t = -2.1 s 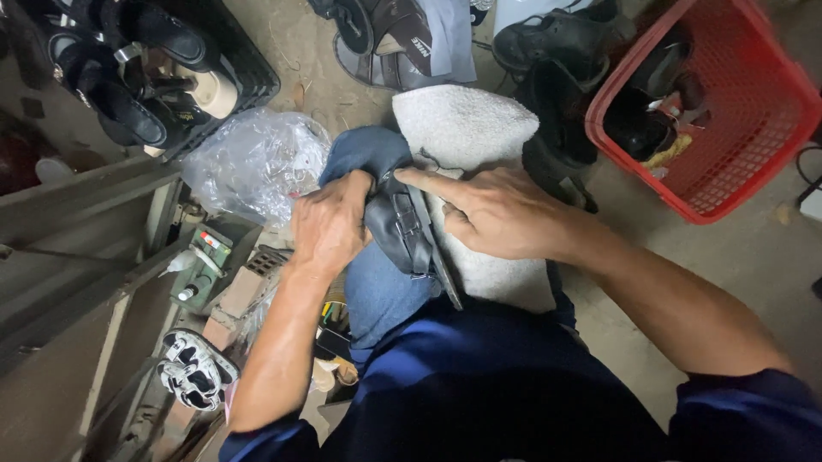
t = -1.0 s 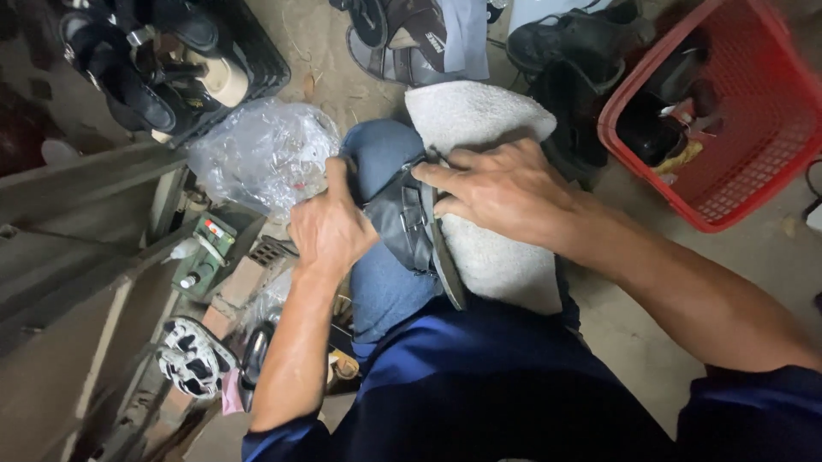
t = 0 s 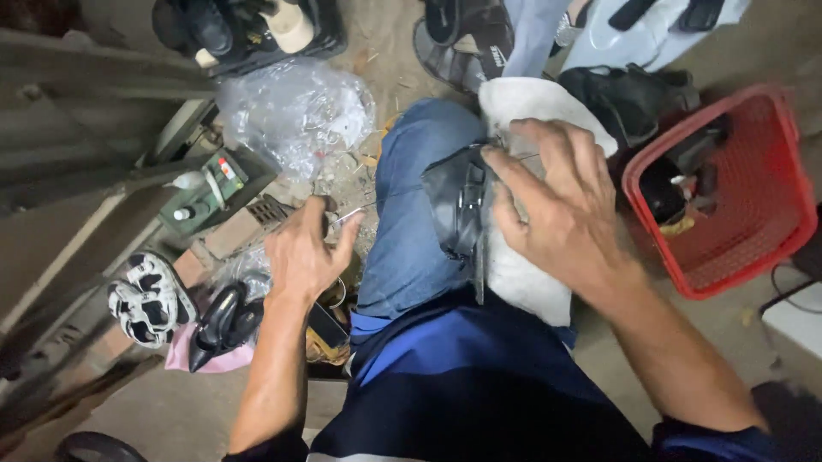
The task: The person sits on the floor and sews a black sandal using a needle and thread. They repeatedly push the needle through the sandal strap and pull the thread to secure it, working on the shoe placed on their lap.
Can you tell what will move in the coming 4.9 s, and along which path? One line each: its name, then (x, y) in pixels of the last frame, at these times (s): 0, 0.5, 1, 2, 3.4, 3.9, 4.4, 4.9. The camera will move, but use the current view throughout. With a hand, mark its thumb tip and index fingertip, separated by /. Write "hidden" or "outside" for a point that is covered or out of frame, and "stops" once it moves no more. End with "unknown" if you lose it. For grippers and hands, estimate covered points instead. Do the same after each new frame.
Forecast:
black buckled sandal: (462, 216) (457, 260) (457, 260) (457, 260) (475, 237) (471, 239) (478, 231) (480, 227)
wooden-handled sewing awl needle: (340, 218) (352, 222) (365, 213) (405, 180) (397, 269) (277, 305) (445, 254) (463, 208)
black thread: (520, 155) (530, 169) (505, 178) (410, 176) (427, 231) (373, 253) (403, 218) (460, 211)
left hand: (357, 216)/(326, 219) (370, 227)/(340, 216) (398, 209)/(367, 158) (396, 176)/(408, 183) (419, 254)/(396, 277) (282, 316)/(271, 352) (477, 263)/(452, 244) (464, 200)/(460, 214)
right hand: (504, 180)/(490, 148) (391, 198)/(394, 193) (406, 182)/(399, 180) (424, 172)/(422, 169) (478, 196)/(476, 160) (477, 196)/(482, 145) (524, 222)/(512, 207) outside/(808, 194)

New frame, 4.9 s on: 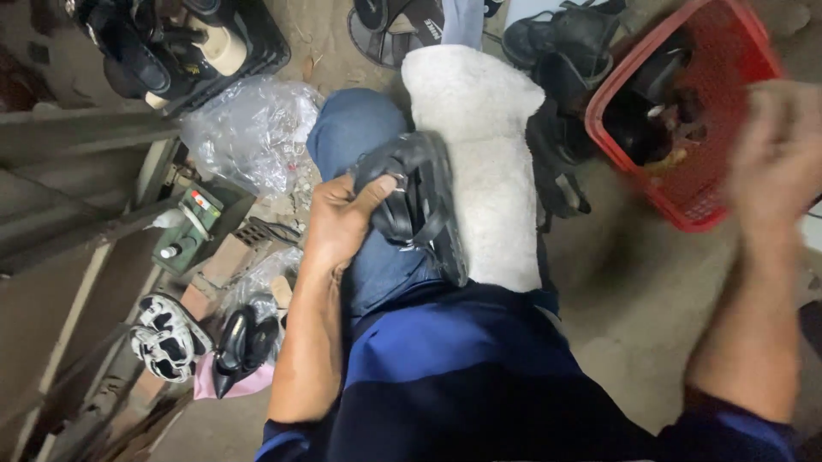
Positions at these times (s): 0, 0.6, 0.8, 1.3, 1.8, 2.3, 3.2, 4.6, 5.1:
black buckled sandal: (417, 205) (409, 205) (420, 205) (428, 204) (427, 206) (401, 206) (398, 200) (440, 218) (429, 211)
wooden-handled sewing awl needle: (392, 190) (390, 198) (387, 193) (407, 178) (374, 210) (372, 225) (369, 253) (415, 189) (387, 237)
black thread: (381, 193) (450, 167) (462, 165) (494, 166) (371, 156) hidden hidden hidden hidden
left hand: (391, 181)/(391, 196) (378, 199)/(379, 203) (407, 179)/(401, 191) (447, 183)/(402, 173) (399, 209)/(374, 230) (381, 229)/(365, 257) (372, 228)/(359, 253) (406, 181)/(418, 168) (376, 238)/(386, 235)
right hand: (766, 92)/(753, 94) (456, 169)/(465, 182) (505, 148)/(501, 185) (574, 153)/(575, 194) (438, 193)/(442, 130) (384, 162)/(390, 127) (389, 175)/(397, 150) (452, 177)/(451, 165) (432, 162)/(431, 151)

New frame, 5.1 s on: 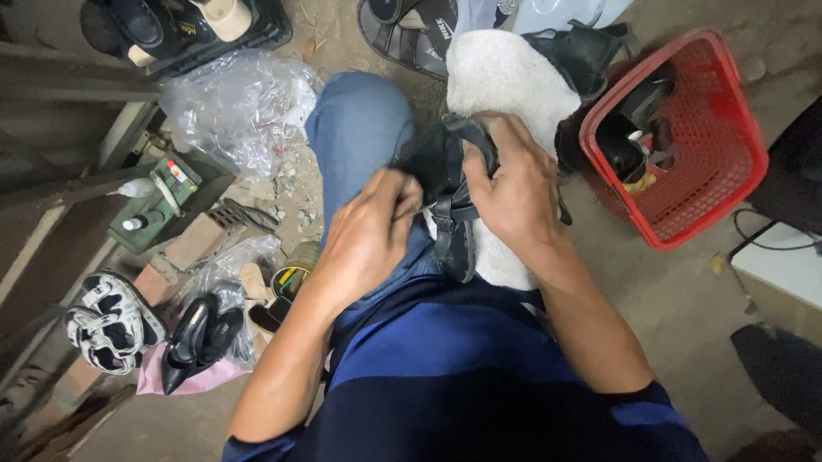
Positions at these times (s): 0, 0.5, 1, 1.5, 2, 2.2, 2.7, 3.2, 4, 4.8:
black buckled sandal: (450, 193) (435, 181) (435, 181) (435, 181) (435, 181) (431, 184) (443, 176) (440, 183) (456, 187) (515, 186)
wooden-handled sewing awl needle: (414, 210) (356, 212) (377, 162) hidden hidden hidden hidden (409, 210) (426, 188) (519, 254)
black thread: hidden (469, 142) (495, 145) (499, 147) (390, 162) (326, 171) (310, 188) (458, 148) (499, 125) (581, 135)
left hand: (402, 211)/(414, 208) (376, 202)/(381, 198) (356, 152)/(365, 152) (382, 211)/(394, 190) (336, 224)/(340, 222) (337, 228)/(345, 232) (311, 192)/(319, 195) (392, 195)/(390, 191) (412, 190)/(415, 194) (502, 236)/(527, 207)
right hand: (471, 138)/(470, 127) (504, 175)/(518, 179) (575, 189)/(600, 223) (620, 204)/(646, 236) (398, 175)/(431, 120) (436, 134)/(448, 121) (456, 118)/(466, 134) (468, 117)/(461, 104) (599, 146)/(594, 189) (519, 233)/(581, 124)

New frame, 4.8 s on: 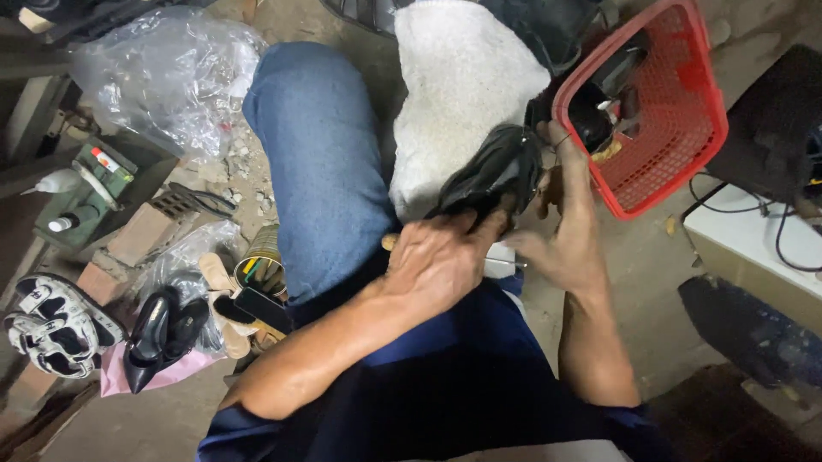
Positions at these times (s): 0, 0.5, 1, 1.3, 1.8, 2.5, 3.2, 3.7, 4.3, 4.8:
black buckled sandal: (488, 180) (503, 191) (487, 198) (476, 194) (437, 180) (438, 187) (453, 184) (447, 186) (431, 202) (432, 202)
wooden-handled sewing awl needle: (495, 261) (476, 243) (475, 219) (461, 207) hidden hidden hidden hidden hidden hidden
black thread: (560, 141) (579, 197) (542, 196) (537, 164) hidden hidden hidden hidden (455, 95) (504, 165)
left hand: (477, 243)/(502, 210) (471, 228)/(473, 217) (498, 202)/(484, 178) (467, 186)/(475, 188) (430, 184)/(432, 187) (395, 180)/(380, 202) (444, 195)/(435, 202) (452, 187)/(428, 198) (451, 153)/(433, 181) (447, 132)/(438, 170)
right hand: (496, 248)/(559, 121) (568, 183)/(567, 186) (522, 191)/(532, 196) (582, 151)/(574, 168) (543, 153)/(539, 167) (517, 175)/(514, 163) (489, 202)/(511, 169) (490, 191)/(518, 196) (446, 172)/(466, 190) (497, 242)/(476, 216)

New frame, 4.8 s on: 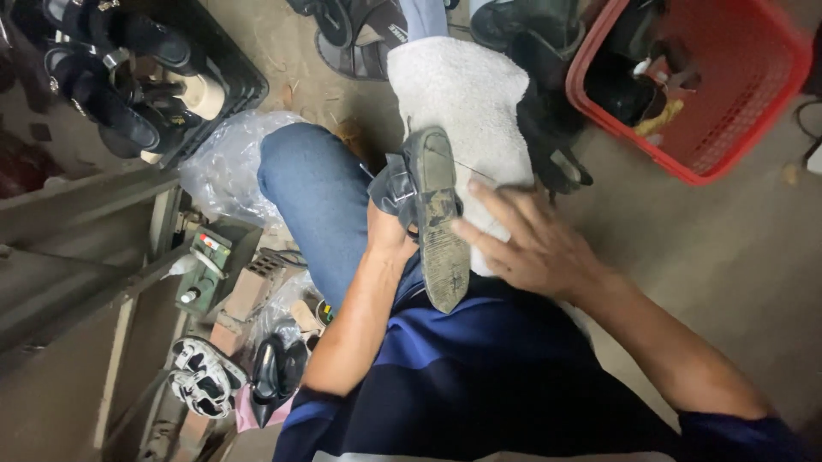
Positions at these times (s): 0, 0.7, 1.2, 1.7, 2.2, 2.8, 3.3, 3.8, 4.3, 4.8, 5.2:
black buckled sandal: (433, 218) (545, 175) (562, 199) (565, 208) (568, 202) (570, 190) (575, 187) (553, 225) (450, 265) (453, 257) (441, 267)
wooden-handled sewing awl needle: hidden (324, 225) (313, 213) (424, 197) (378, 219) (417, 206) (424, 203) (416, 211) hidden hidden hidden
black thread: (473, 171) (411, 153) (411, 153) (411, 153) (411, 153) (411, 153) (411, 153) (411, 153) (501, 177) (511, 180) (512, 191)
left hand: (427, 154)/(428, 189) (363, 194)/(361, 205) (322, 238)/(306, 203) (403, 221)/(424, 191) (363, 249)/(368, 225) (413, 218)/(430, 197) (416, 220)/(436, 190) (414, 220)/(425, 219) (398, 230)/(372, 250) (402, 228)/(383, 246) (389, 243)/(372, 252)
right hand: (490, 243)/(452, 223) (581, 208)/(581, 200) (582, 222)/(587, 212) (586, 229)/(579, 231) (601, 229)/(597, 228) (599, 203)/(588, 212) (601, 199)/(597, 195) (535, 253)/(539, 228) (477, 243)/(456, 208) (464, 224)/(463, 195) (454, 240)/(458, 198)

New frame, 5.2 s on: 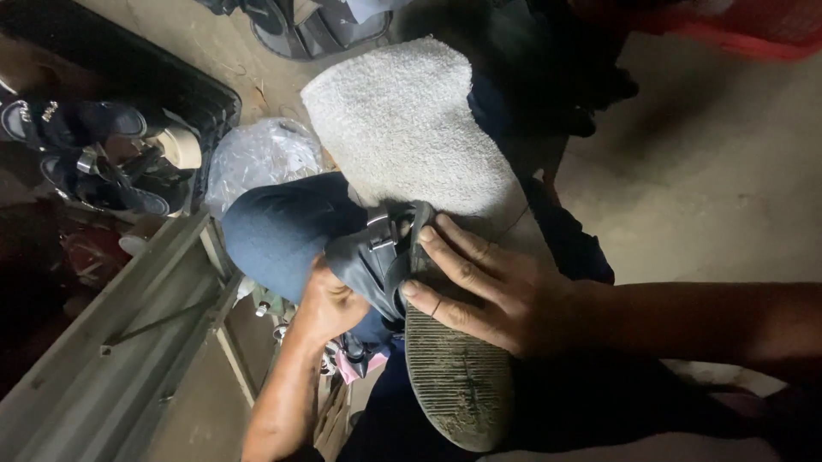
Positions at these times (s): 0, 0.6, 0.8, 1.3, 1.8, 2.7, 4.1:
black buckled sandal: (434, 321) (427, 317) (425, 313) (395, 344) (375, 302) (361, 305) (366, 259)
black thread: (488, 237) (484, 223) (489, 225) (409, 281) (396, 205) (368, 249) (339, 192)
left hand: (386, 282)/(374, 292) (398, 271)/(384, 282) (408, 269)/(394, 281) (381, 300)/(372, 314) (338, 276)/(339, 291) (323, 278)/(322, 297) (333, 230)/(335, 260)
right hand: (430, 318)/(413, 294) (429, 320)/(407, 288) (423, 311)/(405, 287) (382, 366)/(349, 362) (467, 175)/(460, 135) (398, 291)/(386, 284) (378, 236)/(341, 222)

